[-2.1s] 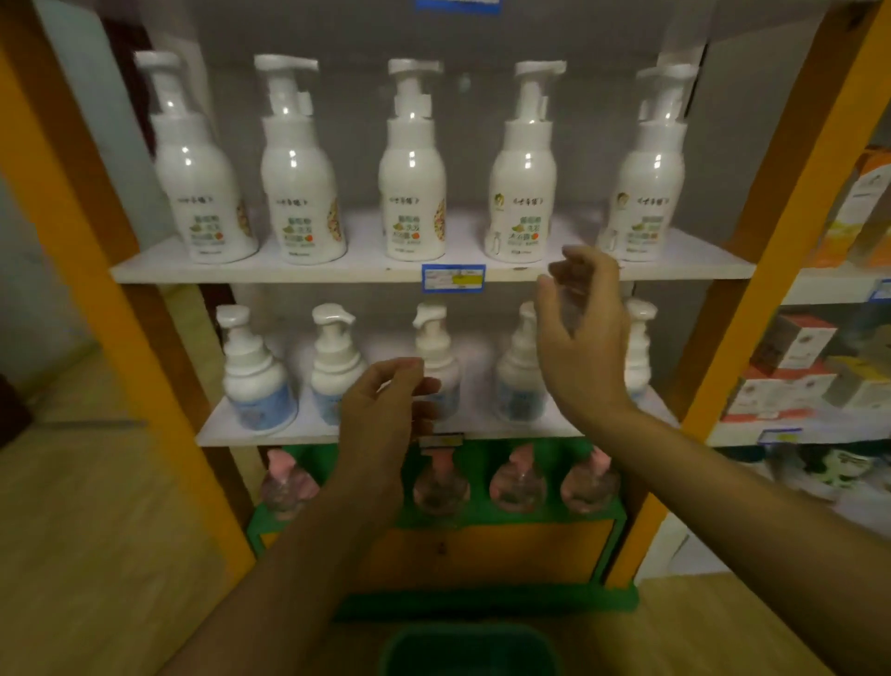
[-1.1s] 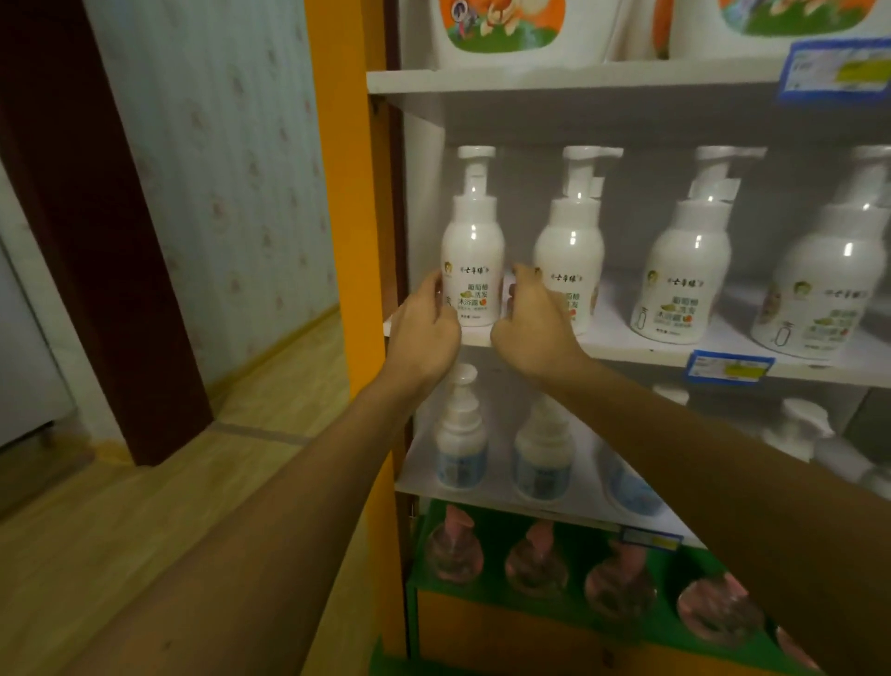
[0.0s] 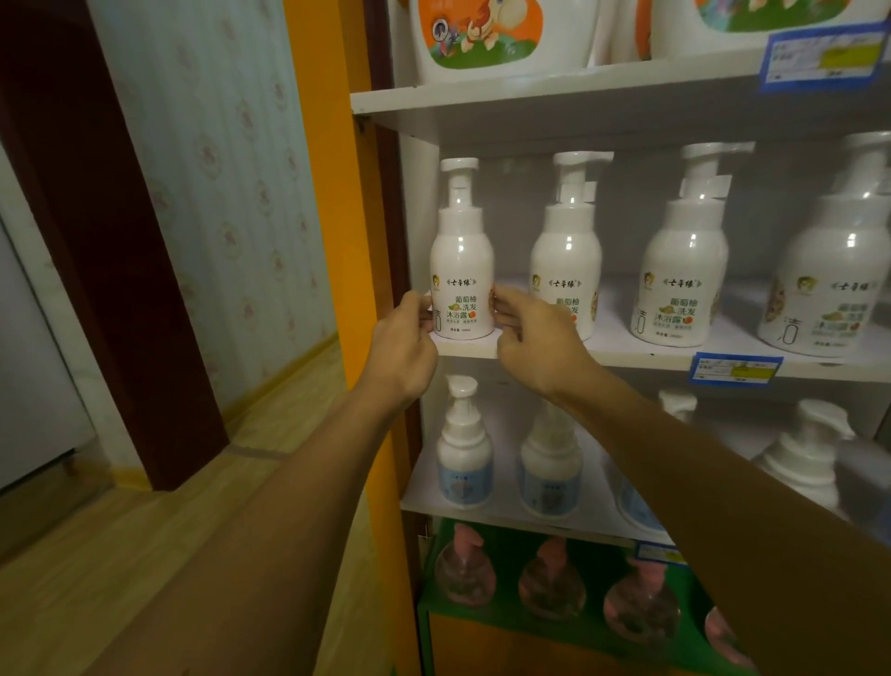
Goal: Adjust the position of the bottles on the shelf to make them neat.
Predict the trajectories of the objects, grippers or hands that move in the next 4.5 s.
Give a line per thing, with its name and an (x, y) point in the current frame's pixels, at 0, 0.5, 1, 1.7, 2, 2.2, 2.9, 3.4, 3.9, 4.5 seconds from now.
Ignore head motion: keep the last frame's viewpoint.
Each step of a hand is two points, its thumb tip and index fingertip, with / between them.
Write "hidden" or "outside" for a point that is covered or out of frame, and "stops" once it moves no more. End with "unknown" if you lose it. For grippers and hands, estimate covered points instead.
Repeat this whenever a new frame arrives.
left hand: (419, 327)/(435, 305) (428, 329)/(434, 298) (539, 329)/(543, 297) (528, 354)/(543, 316) (529, 353)/(542, 316) (563, 326)/(561, 297) (646, 344)/(656, 309) (646, 344)/(655, 313) (653, 332)/(642, 294) (799, 350)/(783, 334)
right hand: (506, 337)/(486, 288) (499, 336)/(482, 294) (603, 323)/(613, 278) (583, 352)/(578, 303) (584, 346)/(581, 304) (661, 309)/(657, 278) (736, 330)/(697, 309) (731, 326)/(696, 309) (833, 311)/(803, 295) (868, 364)/(845, 333)

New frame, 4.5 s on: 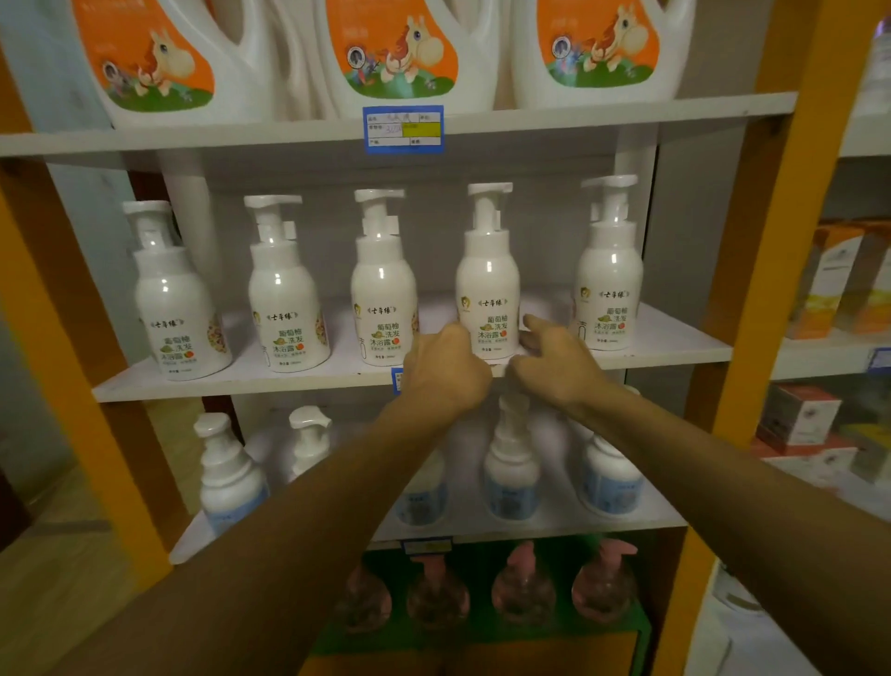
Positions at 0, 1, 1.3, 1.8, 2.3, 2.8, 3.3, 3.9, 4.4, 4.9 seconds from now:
left hand: (466, 357)/(466, 343) (491, 332)/(496, 302) (608, 356)/(599, 320) (605, 360)/(585, 317) (600, 359)/(580, 313) (601, 358)/(583, 313) (513, 442)/(516, 411) (171, 575)/(174, 537) (223, 556)/(224, 502) (208, 558)/(215, 490)
right hand: (513, 362)/(508, 337) (576, 350)/(568, 331) (649, 324)/(665, 284) (617, 339)/(617, 300) (614, 341)/(616, 301) (615, 344)/(620, 310) (533, 414)/(533, 377) (274, 580)/(260, 529) (234, 555)/(257, 488) (221, 571)/(260, 481)

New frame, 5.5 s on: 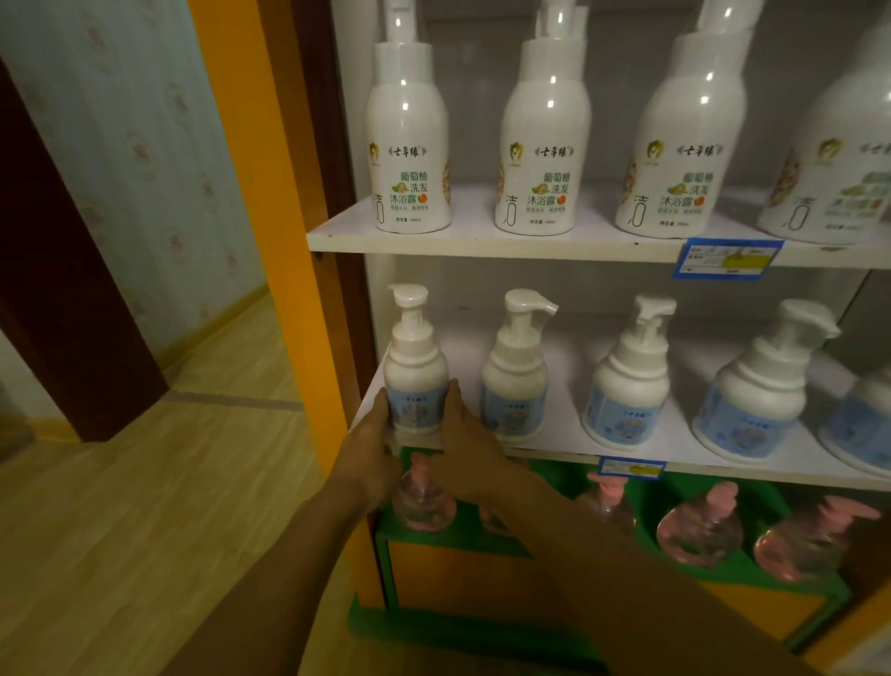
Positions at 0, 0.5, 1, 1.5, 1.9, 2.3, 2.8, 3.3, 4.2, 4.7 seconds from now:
left hand: (402, 452)/(399, 370) (502, 443)/(493, 400) (528, 466)/(499, 398) (631, 457)/(632, 413) (646, 445)/(636, 407) (638, 454)/(621, 403) (783, 463)/(770, 426) (779, 475)/(758, 429) outside outside/(888, 442)
right hand: (415, 451)/(449, 373) (530, 458)/(554, 404) (527, 463)/(543, 402) (671, 472)/(678, 422) (652, 452)/(644, 412) (660, 459)/(653, 413) (792, 478)/(814, 422) (763, 468)/(772, 417) outside outside

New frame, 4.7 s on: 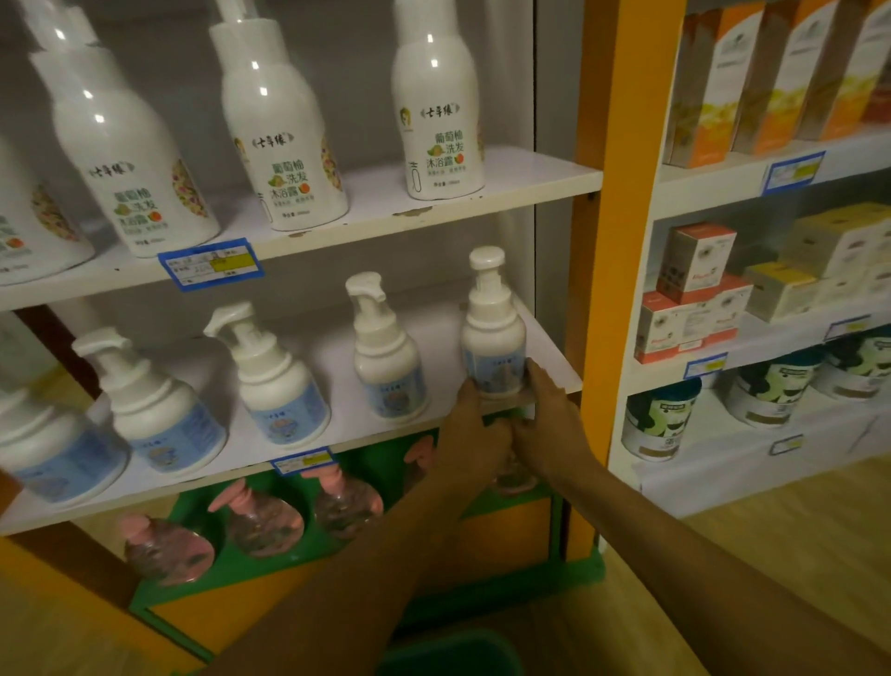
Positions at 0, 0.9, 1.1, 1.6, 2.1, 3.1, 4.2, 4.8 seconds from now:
clear pink pump bottle: (512, 474) (512, 474) (512, 474) (515, 460) (510, 460) (527, 459) stops
left hand: (503, 419)/(491, 370) (495, 497)/(492, 464) (502, 513)/(494, 483) (503, 499)/(483, 478) (504, 499)/(494, 473) (424, 514)/(409, 483) (344, 543)/(329, 505) (338, 555)/(321, 506)
right hand: (497, 403)/(511, 361) (568, 465)/(559, 430) (557, 480)/(554, 448) (538, 488)/(530, 465) (530, 489)/(535, 463) (450, 503)/(448, 470) (369, 530)/(369, 496) (366, 531)/(368, 490)

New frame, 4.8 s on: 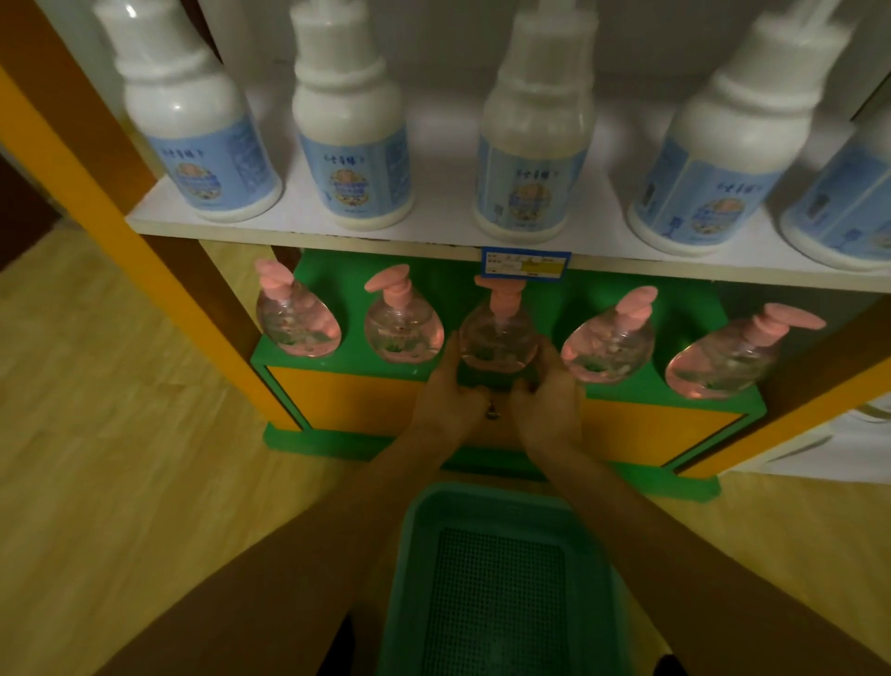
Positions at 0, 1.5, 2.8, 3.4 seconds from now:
left hand: (486, 390)/(471, 330) (379, 357)/(359, 310) (283, 359)/(266, 306) (278, 350)/(265, 304)
right hand: (523, 376)/(533, 332) (397, 367)/(413, 323) (306, 368)/(313, 314) (311, 367)/(312, 319)

